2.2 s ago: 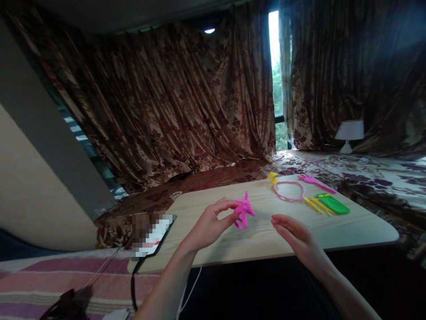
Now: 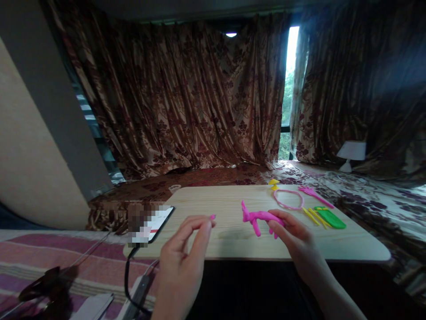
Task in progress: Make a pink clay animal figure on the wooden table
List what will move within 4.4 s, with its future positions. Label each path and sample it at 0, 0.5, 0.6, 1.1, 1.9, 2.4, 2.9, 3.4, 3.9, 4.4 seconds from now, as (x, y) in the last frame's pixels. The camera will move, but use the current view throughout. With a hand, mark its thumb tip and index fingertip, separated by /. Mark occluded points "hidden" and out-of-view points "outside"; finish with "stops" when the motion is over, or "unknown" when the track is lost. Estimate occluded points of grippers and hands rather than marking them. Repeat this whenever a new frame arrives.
pink clay animal figure: (262, 217) (254, 221) (250, 229) (247, 235) (245, 235) (243, 231) (247, 220) (246, 218) (247, 216) (248, 226)
left hand: (215, 225)/(220, 223) (242, 243)/(233, 220) (245, 244)/(241, 225) (237, 243)/(241, 230) (238, 241)/(240, 229) (238, 236)/(240, 226) (244, 222)/(243, 214) (239, 227)/(242, 225) (243, 237)/(243, 231) (248, 235)/(252, 230)
right hand: (270, 220)/(267, 213) (265, 227)/(257, 218) (259, 230)/(253, 224) (253, 240)/(248, 233) (256, 240)/(252, 232) (258, 232)/(256, 225) (257, 224)/(255, 220) (259, 224)/(256, 218) (257, 223)/(256, 217) (257, 227)/(251, 222)

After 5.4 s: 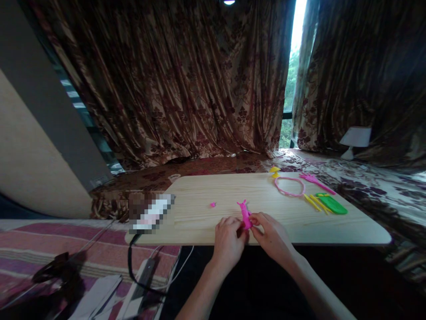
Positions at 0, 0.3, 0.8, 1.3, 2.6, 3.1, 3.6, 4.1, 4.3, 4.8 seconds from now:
pink clay animal figure: (246, 216) (247, 216) (247, 216) (247, 214) (249, 211) (251, 209) (250, 210) (246, 214) stops
left hand: (247, 231)/(249, 230) (246, 232)/(247, 230) (246, 230)/(248, 229) (238, 215)/(237, 213) (243, 219)/(244, 214) (243, 221)/(240, 211) (240, 218)/(242, 213) (234, 223)/(234, 217) (233, 223)/(234, 218) (243, 230)/(247, 228)
right hand: (255, 227)/(248, 221) (257, 229)/(252, 219) (255, 227)/(252, 226) (257, 211)/(255, 210) (251, 210)/(246, 211) (253, 207)/(248, 208) (253, 209)/(246, 210) (249, 211)/(245, 207) (251, 209)/(246, 208) (254, 216)/(251, 211)

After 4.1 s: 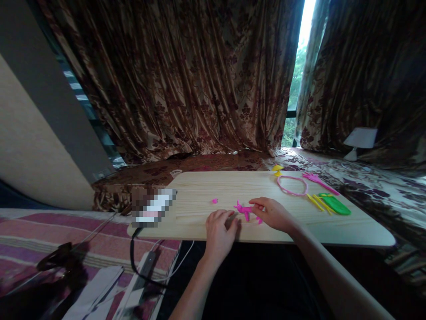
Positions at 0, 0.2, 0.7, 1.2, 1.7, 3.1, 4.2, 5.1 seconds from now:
pink clay animal figure: (249, 211) (249, 210) (249, 210) (251, 196) (250, 222) (250, 212) (248, 209) (253, 196)
left hand: (237, 219)/(237, 213) (236, 220)/(237, 214) (246, 227)/(250, 225) (242, 222)/(246, 214) (254, 221)/(260, 216) (251, 211)/(253, 200) (229, 204)/(232, 205) (221, 203)/(225, 202)
right hand: (253, 208)/(248, 204) (254, 206)/(249, 205) (257, 213)/(254, 209) (263, 202)/(256, 200) (257, 212)/(250, 214) (270, 214)/(267, 202) (264, 205)/(258, 201) (257, 197)/(252, 194)

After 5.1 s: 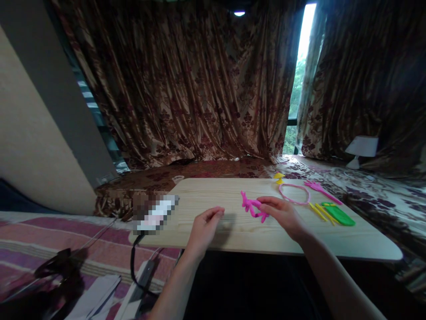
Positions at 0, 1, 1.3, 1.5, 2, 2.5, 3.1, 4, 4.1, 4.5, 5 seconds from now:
pink clay animal figure: (254, 205) (252, 220) (248, 223) (249, 225) (254, 222) (251, 227) (253, 226) (258, 245) (259, 245) (260, 246) (265, 247)
left hand: (223, 212)/(226, 210) (237, 221)/(243, 217) (242, 228)/(239, 215) (244, 228)/(237, 214) (251, 239)/(251, 231) (248, 235)/(248, 233) (248, 235)/(249, 230) (248, 238)/(253, 238) (248, 239)/(254, 240) (249, 237)/(257, 240) (243, 228)/(251, 229)
right hand: (258, 206)/(253, 202) (256, 224)/(248, 214) (253, 228)/(246, 219) (252, 232)/(245, 224) (255, 232)/(250, 221) (252, 239)/(245, 228) (252, 237)/(247, 230) (254, 261)/(252, 232) (253, 256)/(252, 233) (254, 249)/(254, 237) (266, 251)/(260, 251)

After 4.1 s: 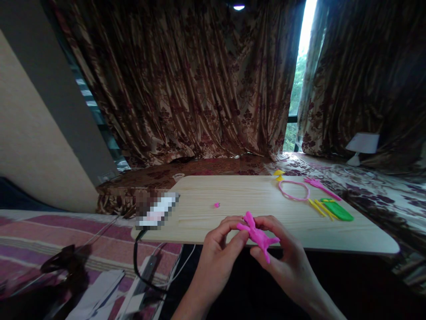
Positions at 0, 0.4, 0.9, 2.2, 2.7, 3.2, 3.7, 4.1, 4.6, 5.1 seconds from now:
pink clay animal figure: (258, 237) (260, 238) (264, 239) (268, 242) (268, 247) (269, 247) (268, 242) (267, 241) (272, 252) (276, 256)
left hand: (248, 232)/(254, 233) (248, 230)/(257, 233) (243, 222)/(251, 222) (249, 235)/(260, 225) (258, 244)/(263, 236) (249, 236)/(260, 232) (259, 252)/(265, 249) (256, 248)/(262, 245) (259, 245)/(264, 248) (254, 250)/(262, 230)
right hand: (253, 248)/(251, 226) (254, 242)/(253, 230) (266, 244)/(259, 243) (269, 248)/(264, 246) (270, 250)/(264, 250) (272, 248)/(267, 250) (268, 246)/(265, 251) (266, 247)/(259, 248) (274, 250)/(266, 253) (278, 246)/(267, 249)

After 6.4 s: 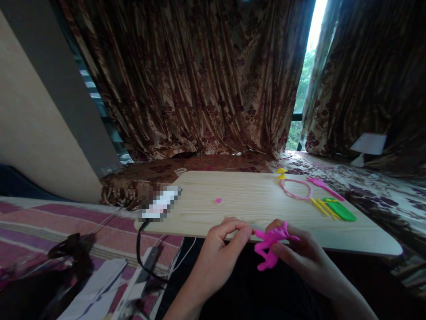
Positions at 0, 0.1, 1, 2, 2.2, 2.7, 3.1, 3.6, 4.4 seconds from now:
pink clay animal figure: (271, 243) (268, 222) (255, 206) (246, 206) (251, 212) (252, 221) (254, 230) (256, 231) (252, 233)
left hand: (249, 228)/(255, 239) (236, 222)/(242, 229) (225, 220)/(230, 224) (250, 218)/(251, 217) (252, 220)/(253, 218) (244, 220)/(247, 209) (249, 223)/(253, 215) stops
right hand: (272, 243)/(269, 248) (265, 221)/(265, 224) (253, 200)/(256, 204) (255, 202)/(248, 205) (258, 210)/(250, 208) (257, 224)/(248, 211) (261, 228)/(258, 216) (265, 223)/(260, 223) (267, 234)/(262, 217)

